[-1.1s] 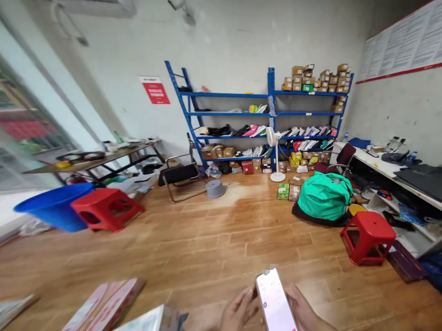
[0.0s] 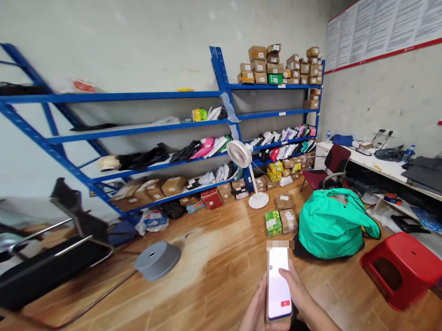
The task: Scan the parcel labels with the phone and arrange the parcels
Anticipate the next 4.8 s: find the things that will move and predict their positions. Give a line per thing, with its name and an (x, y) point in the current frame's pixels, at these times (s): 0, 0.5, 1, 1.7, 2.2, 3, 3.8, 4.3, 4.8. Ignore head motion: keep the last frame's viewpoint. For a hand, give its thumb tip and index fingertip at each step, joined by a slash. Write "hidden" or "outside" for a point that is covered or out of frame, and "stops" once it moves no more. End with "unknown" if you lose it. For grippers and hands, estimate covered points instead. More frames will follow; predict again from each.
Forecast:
smartphone: (278, 281) (274, 206) (266, 193) (258, 187) (258, 188) (255, 187) (266, 190) (276, 200) (278, 201)
left hand: (263, 282)/(273, 271) (265, 202)/(269, 205) (260, 189)/(260, 195) (252, 179)/(257, 186) (255, 184)/(254, 188) (250, 192)/(252, 188) (260, 187)/(263, 192) (271, 207)/(269, 208) (278, 209)/(279, 210)

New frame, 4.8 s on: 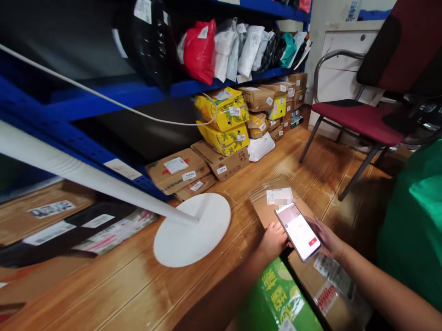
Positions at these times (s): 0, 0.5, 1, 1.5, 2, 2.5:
smartphone: (298, 230) (276, 210) (274, 209) (274, 213) stops
flat brown cardboard parcel: (273, 206) (261, 214) stops
left hand: (289, 240)/(290, 240) (242, 236)/(256, 227) stops
right hand: (308, 217)/(291, 222) (282, 194)/(270, 202) (280, 195)/(269, 203) (275, 229)/(271, 203) (275, 234)/(271, 206) (276, 232)/(273, 205)

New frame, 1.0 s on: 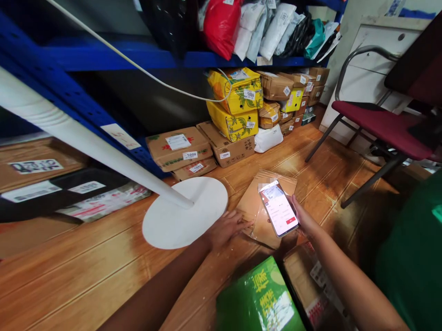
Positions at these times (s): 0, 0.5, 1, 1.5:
right hand: (288, 194)/(274, 200) (279, 230)/(276, 201) (278, 236)/(276, 204) (279, 234)/(278, 203)

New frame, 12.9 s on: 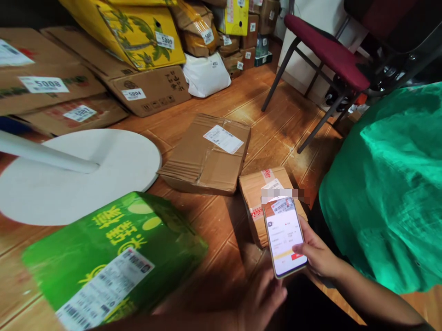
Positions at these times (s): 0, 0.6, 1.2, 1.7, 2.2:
smartphone: (285, 236) (286, 240) stops
left hand: (280, 278)/(285, 251) (277, 266)/(268, 239) (283, 280)/(271, 246) (282, 273)/(272, 246) (283, 274)/(271, 245)
right hand: (289, 252)/(282, 217) (296, 263)/(285, 220) (300, 269)/(287, 224) (299, 282)/(285, 224) (299, 282)/(286, 224)

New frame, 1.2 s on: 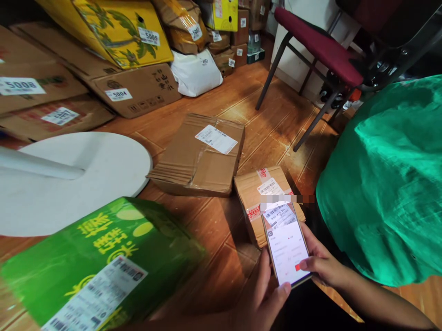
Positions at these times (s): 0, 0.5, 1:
right hand: (297, 270)/(283, 224) (296, 283)/(282, 224) (296, 283)/(282, 224)

